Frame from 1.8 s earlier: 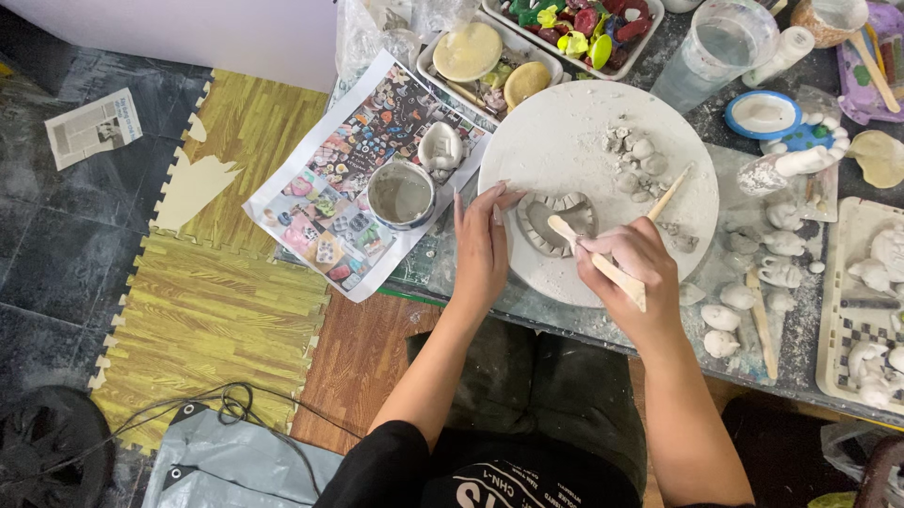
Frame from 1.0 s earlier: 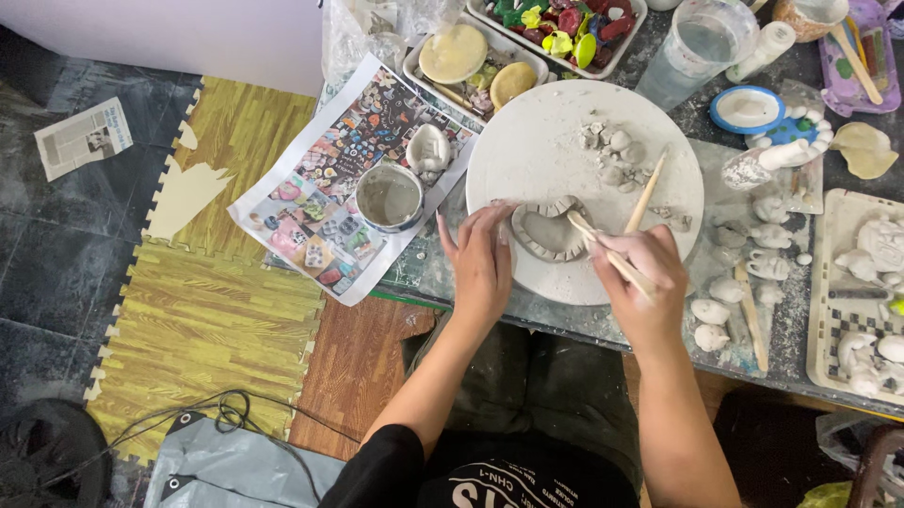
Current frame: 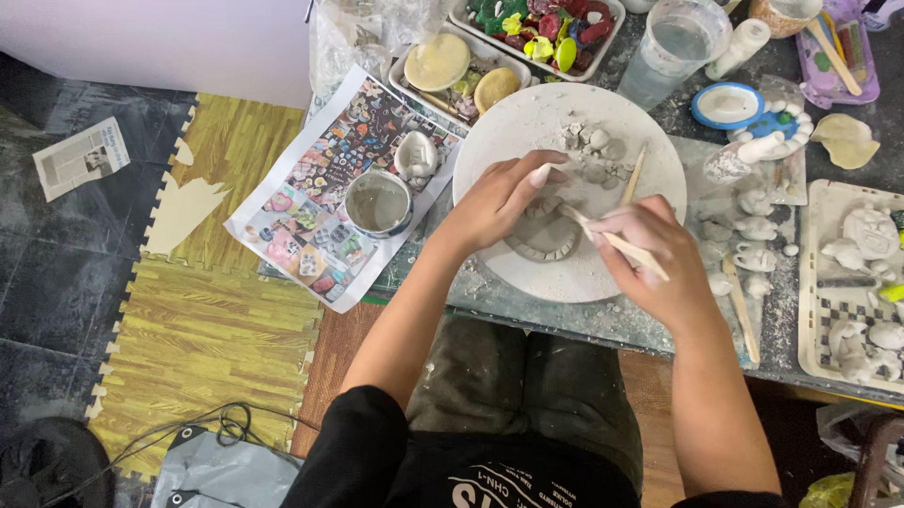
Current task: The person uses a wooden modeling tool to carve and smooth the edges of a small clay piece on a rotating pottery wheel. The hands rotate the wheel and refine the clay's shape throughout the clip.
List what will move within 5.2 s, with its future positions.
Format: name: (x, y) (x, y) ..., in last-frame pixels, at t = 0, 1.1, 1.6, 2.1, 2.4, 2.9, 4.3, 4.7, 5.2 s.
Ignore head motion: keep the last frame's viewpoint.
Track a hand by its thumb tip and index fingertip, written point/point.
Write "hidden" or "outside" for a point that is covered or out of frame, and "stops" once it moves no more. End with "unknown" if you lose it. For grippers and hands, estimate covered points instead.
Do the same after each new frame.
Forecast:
flat wooden modeling tool: (616, 243) (608, 244) (604, 257) (592, 255) (600, 256) (750, 247) (648, 279) (705, 259) (622, 250)
blue-and-white ceramic cup: (377, 205) (377, 205) (377, 205) (377, 205) (377, 205) (377, 205) (551, 252) (517, 241) (358, 192)
left hand: (543, 170)/(565, 160) (552, 180)/(578, 164) (552, 179)/(576, 162) (554, 179)/(577, 159) (554, 181)/(578, 159) (450, 197)/(410, 149) (571, 296)/(522, 204) (543, 279)/(480, 196) (405, 207)/(306, 172)
right hand: (590, 237)/(595, 228) (584, 236)/(601, 228) (581, 251)/(595, 246) (573, 251)/(592, 244) (578, 248)/(594, 245) (764, 227)/(740, 254) (626, 264)/(632, 280) (709, 247)/(704, 255) (611, 247)/(623, 240)

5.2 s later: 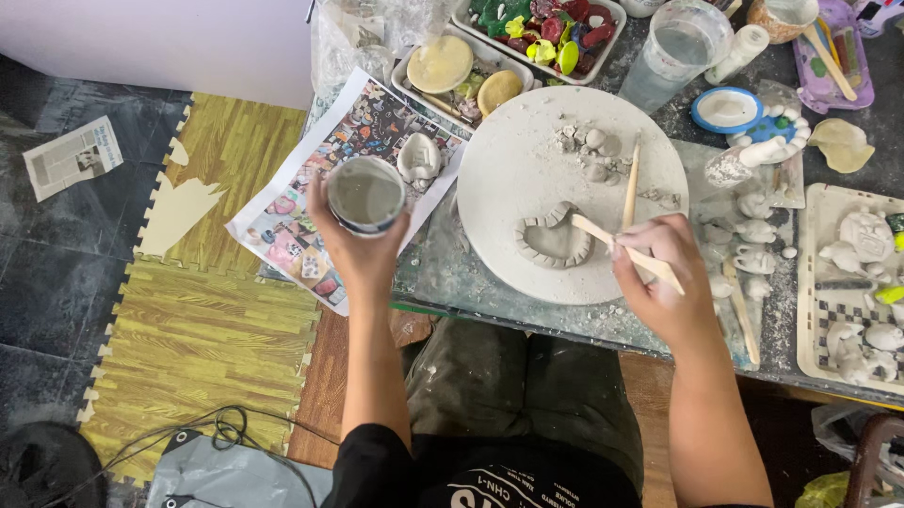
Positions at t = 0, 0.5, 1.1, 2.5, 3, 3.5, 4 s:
flat wooden modeling tool: (627, 253) (619, 250) (617, 257) (620, 261) (625, 264) (632, 272) (626, 255)
blue-and-white ceramic cup: (364, 195) (349, 189) stops
left hand: (410, 210)/(312, 175) (389, 201)/(289, 179) (557, 177)/(574, 161) (566, 184)/(588, 187) (566, 183)/(587, 190) (567, 184)/(587, 181) (567, 184)/(586, 182)
right hand: (616, 250)/(628, 243) (605, 252)/(623, 240) (600, 248)/(618, 242) (607, 246)/(623, 247) (614, 253)/(628, 264) (623, 247)/(634, 273) (624, 240)/(631, 263)

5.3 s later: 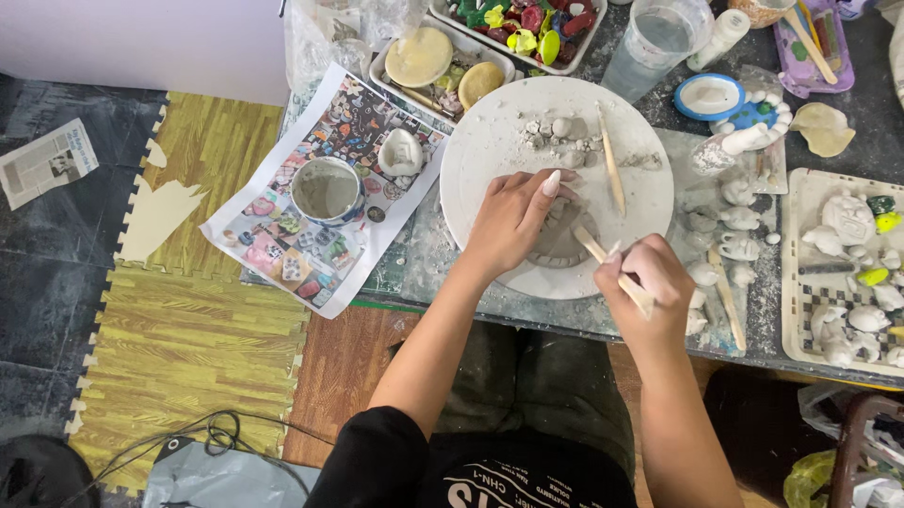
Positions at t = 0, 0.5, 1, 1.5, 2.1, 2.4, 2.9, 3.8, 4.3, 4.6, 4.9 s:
flat wooden modeling tool: (614, 271) (604, 260) (615, 261) (618, 271) (626, 263) (625, 270) (595, 283) (605, 248) (575, 248) (584, 271) (586, 275)
heart-shaped clay dish: (561, 234) (561, 234) (561, 234) (561, 234) (561, 234) (561, 234) (561, 234) (523, 218) (538, 228) stops
left hand: (551, 181)/(567, 183) (551, 182)/(567, 177) (552, 182)/(568, 178) (554, 184)/(568, 183) (555, 185)/(570, 185) (554, 186)/(567, 187) (553, 186)/(568, 188) (488, 173)/(503, 160) (502, 209)/(519, 187) stops
right hand: (608, 251)/(623, 270) (589, 248)/(605, 260) (613, 243)/(623, 262) (610, 253)/(622, 276) (614, 241)/(624, 263) (611, 239)/(621, 267) (587, 264)/(606, 285) (592, 242)/(601, 241) (558, 247)/(570, 244) (563, 274)/(572, 267) (569, 278)/(579, 273)

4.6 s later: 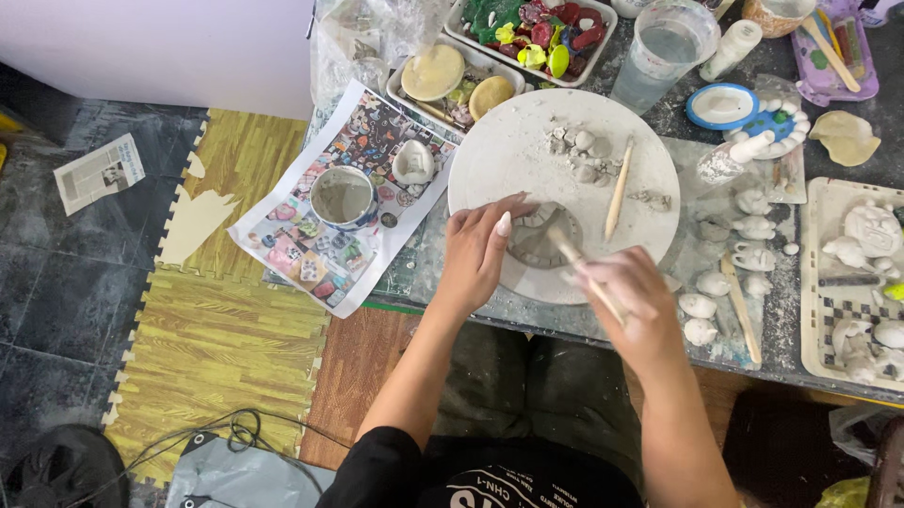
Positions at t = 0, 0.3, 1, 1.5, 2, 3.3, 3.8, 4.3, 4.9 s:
flat wooden modeling tool: (589, 278) (591, 282) (590, 271) (594, 270) (582, 264) (657, 243) (626, 234) (597, 225) (588, 230)
left hand: (505, 217)/(524, 194) (504, 220)/(519, 194) (501, 216)/(520, 192) (500, 218)/(514, 188) (499, 217)/(513, 188) (505, 184)/(528, 173) (525, 166)/(555, 163) (528, 161)/(560, 179) (522, 164)/(554, 170)
right hand: (568, 280)/(577, 273) (574, 285)/(584, 280) (575, 279)/(583, 274) (583, 274)/(584, 267) (577, 273)/(575, 264) (651, 231)/(649, 240) (616, 236)/(616, 227) (598, 235)/(581, 223) (571, 237)/(588, 225)

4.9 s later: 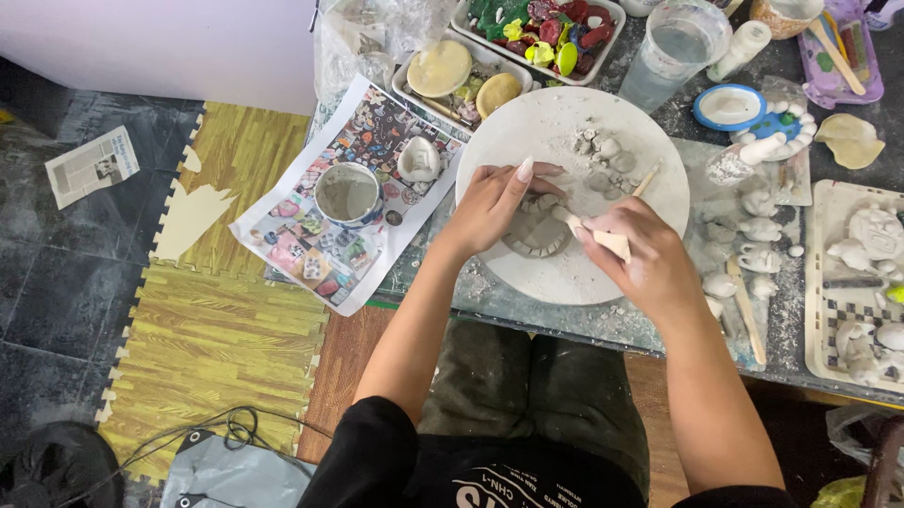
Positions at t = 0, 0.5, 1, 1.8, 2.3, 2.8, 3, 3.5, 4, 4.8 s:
flat wooden modeling tool: (593, 233) (594, 252) (731, 252) (666, 222) (607, 218) (606, 218) (640, 213) (605, 223) (620, 226) (624, 176)
heart-shaped clay dish: (537, 226) (537, 226) (520, 213) (518, 184) (514, 181) (514, 181) (514, 181) (514, 181) (514, 181) (520, 160)
left hand: (528, 166)/(559, 173) (526, 170)/(559, 195) (481, 126)/(509, 121) (540, 222)/(477, 142) (536, 222)/(478, 140) (535, 223)/(478, 141) (534, 222)/(478, 141) (539, 221)/(481, 143) (538, 221)/(478, 142) (524, 205)/(503, 107)
right hand: (576, 240)/(593, 228) (575, 247)/(592, 247) (769, 241)/(738, 257) (647, 215)/(639, 206) (588, 214)/(599, 211) (587, 215)/(594, 214) (622, 202)/(634, 209) (587, 216)/(596, 217) (590, 211)/(596, 218) (614, 174)/(621, 183)

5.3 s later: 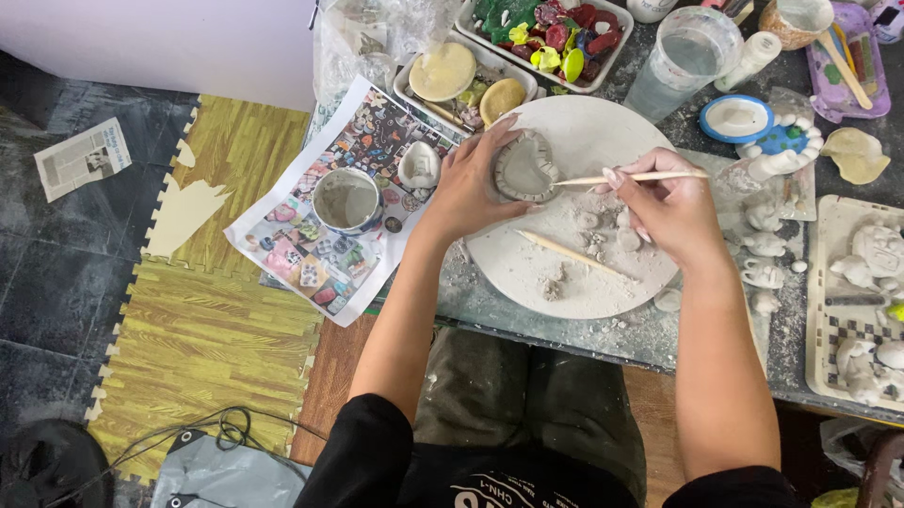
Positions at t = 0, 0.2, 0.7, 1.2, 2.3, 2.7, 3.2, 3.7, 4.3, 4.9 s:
flat wooden modeling tool: (630, 178) (631, 175) (672, 173) (658, 236) (676, 264) (619, 254) (601, 248) (621, 252) (633, 256) (641, 267)
heart-shaped clay dish: (524, 167) (524, 167) (524, 167) (524, 193) (543, 237) (545, 239) (547, 241) (558, 246) (567, 250) (581, 255)
left hand: (530, 216)/(511, 116) (530, 216)/(509, 116) (529, 215)/(510, 121) (539, 242)/(495, 158) (544, 183)/(573, 184) (541, 187)/(569, 208) (542, 189)/(573, 186) (548, 198)/(576, 185) (552, 206)/(574, 187) (564, 227)/(576, 198)
right hand: (615, 178)/(624, 182) (615, 177)/(623, 181) (654, 163)/(664, 170) (637, 225)/(652, 233) (662, 252)/(645, 241) (599, 246)/(609, 237) (583, 243)/(595, 238) (604, 240)/(615, 241) (618, 241)/(629, 250) (627, 247)/(638, 264)

